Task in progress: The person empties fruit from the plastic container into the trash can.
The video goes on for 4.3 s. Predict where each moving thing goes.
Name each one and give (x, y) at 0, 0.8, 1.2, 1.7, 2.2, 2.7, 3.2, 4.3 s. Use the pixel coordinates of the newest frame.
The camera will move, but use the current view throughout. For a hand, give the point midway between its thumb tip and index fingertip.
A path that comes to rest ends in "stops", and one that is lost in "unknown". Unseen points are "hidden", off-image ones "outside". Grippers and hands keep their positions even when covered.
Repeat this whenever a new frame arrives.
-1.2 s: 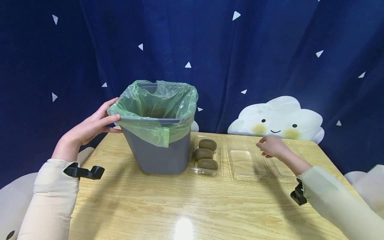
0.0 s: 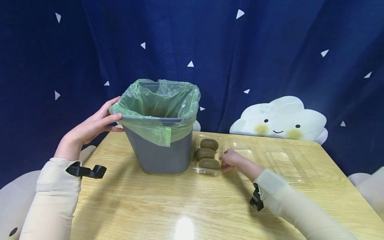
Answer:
clear plastic container: (208, 155) (208, 157) (209, 155) (213, 145) (220, 130) (224, 111) (221, 99) hidden
brown kiwi: (209, 144) (209, 144) (209, 145) (215, 136) (221, 120) (225, 101) (223, 88) hidden
brown kiwi: (205, 153) (205, 153) (206, 154) (210, 144) (218, 129) (219, 109) (218, 97) hidden
brown kiwi: (209, 164) (209, 164) (210, 163) (214, 154) (224, 139) (227, 119) (226, 106) hidden
right hand: (222, 158) (222, 162) (223, 157) (229, 148) (238, 131) (241, 110) (240, 95) unknown

